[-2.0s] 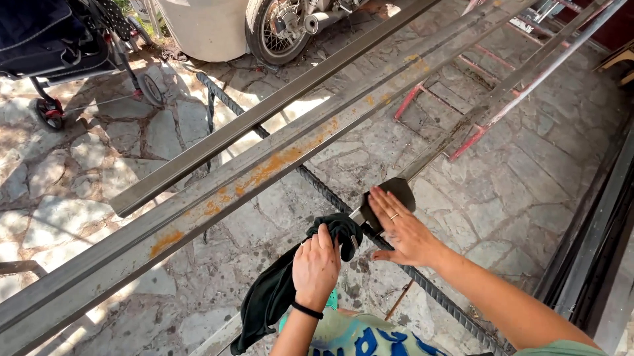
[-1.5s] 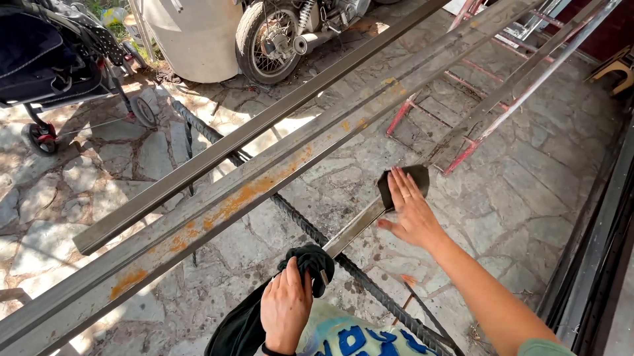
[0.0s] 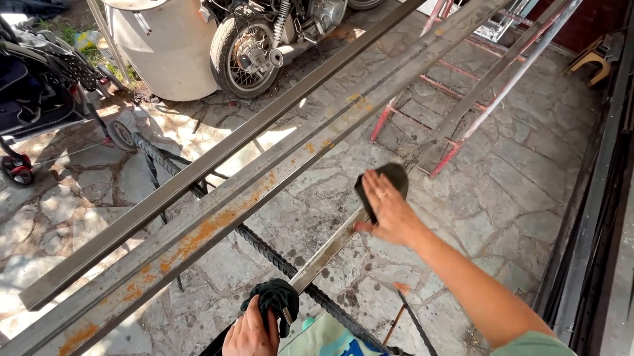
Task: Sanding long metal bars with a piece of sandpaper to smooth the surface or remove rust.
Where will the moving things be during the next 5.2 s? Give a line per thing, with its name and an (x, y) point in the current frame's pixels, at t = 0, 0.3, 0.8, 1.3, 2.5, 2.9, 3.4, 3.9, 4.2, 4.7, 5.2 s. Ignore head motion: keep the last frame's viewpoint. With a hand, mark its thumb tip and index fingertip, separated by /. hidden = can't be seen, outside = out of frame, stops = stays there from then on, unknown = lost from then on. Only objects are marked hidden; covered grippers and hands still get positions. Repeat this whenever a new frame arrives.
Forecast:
dark sheet of sandpaper: (382, 188) (399, 163) (386, 198) (422, 147) (423, 145) (440, 139) (425, 154) (370, 199) (373, 209) stops
dark green cloth rag: (271, 304) (269, 302) (268, 302) (268, 302) (268, 302) (269, 305) (268, 302) (266, 307) (261, 313) (181, 350) (264, 323)
left hand: (270, 306)/(256, 297) (270, 306)/(256, 298) (270, 307)/(256, 298) (269, 307)/(255, 298) (268, 308)/(254, 298) (267, 306)/(254, 299) (268, 307)/(254, 298) (268, 308)/(255, 298) (269, 309)/(255, 297) outside (265, 352)/(257, 320)
right hand: (357, 224)/(366, 174) (363, 193)/(381, 154) (354, 224)/(377, 178) (385, 161)/(414, 139) (378, 167)/(403, 135) (405, 149)/(427, 124) (382, 184)/(403, 146) (327, 248)/(345, 193) (333, 260)/(345, 203) (340, 245)/(348, 197) (341, 244)/(348, 197)

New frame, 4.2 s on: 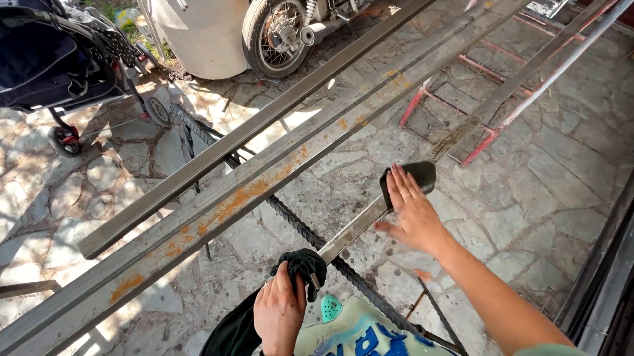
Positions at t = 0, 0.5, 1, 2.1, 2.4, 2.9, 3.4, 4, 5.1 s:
dark sheet of sandpaper: (408, 183) (407, 185) (407, 182) (371, 226) (366, 234) (360, 243) (362, 227) (375, 210) (390, 209)
dark green cloth rag: (292, 277) (219, 303) (294, 287) (272, 304) (272, 304) (279, 300) stops
left hand: (300, 274)/(286, 263) (223, 322)/(182, 328) (294, 314)/(288, 283) (288, 328)/(268, 287) (294, 319)/(262, 283) (299, 310)/(264, 273) (294, 308)/(274, 280) (294, 308)/(275, 281) (293, 306)/(270, 275)
right hand: (364, 231)/(379, 176) (372, 217)/(383, 170) (373, 216)/(383, 170) (341, 275)/(341, 217) (343, 292)/(336, 231) (337, 305)/(329, 240) (335, 286)/(330, 224) (337, 263)/(340, 204) (338, 224)/(366, 179)

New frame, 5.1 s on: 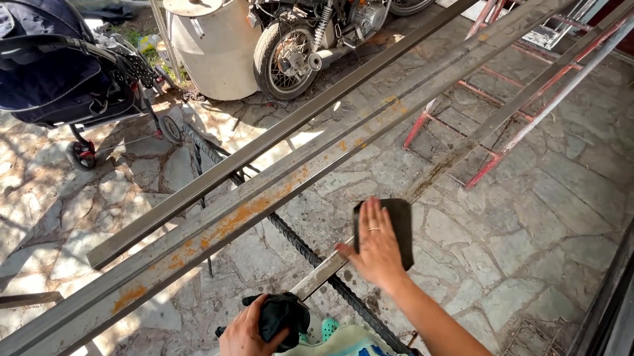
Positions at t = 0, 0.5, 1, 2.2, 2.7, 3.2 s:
dark sheet of sandpaper: (384, 231) (427, 175) (488, 214) (510, 175) (427, 186) (401, 221)
dark green cloth rag: (277, 316) (292, 304) (340, 246) hidden hidden (272, 324)
left hand: (289, 327)/(267, 294) (298, 319)/(288, 286) (360, 268)/(367, 222) unknown
right hand: (334, 245)/(362, 202) (386, 177)/(416, 158) (500, 210)/(529, 207) (477, 185)/(515, 157) (429, 194)/(428, 168) (310, 307)/(294, 301)

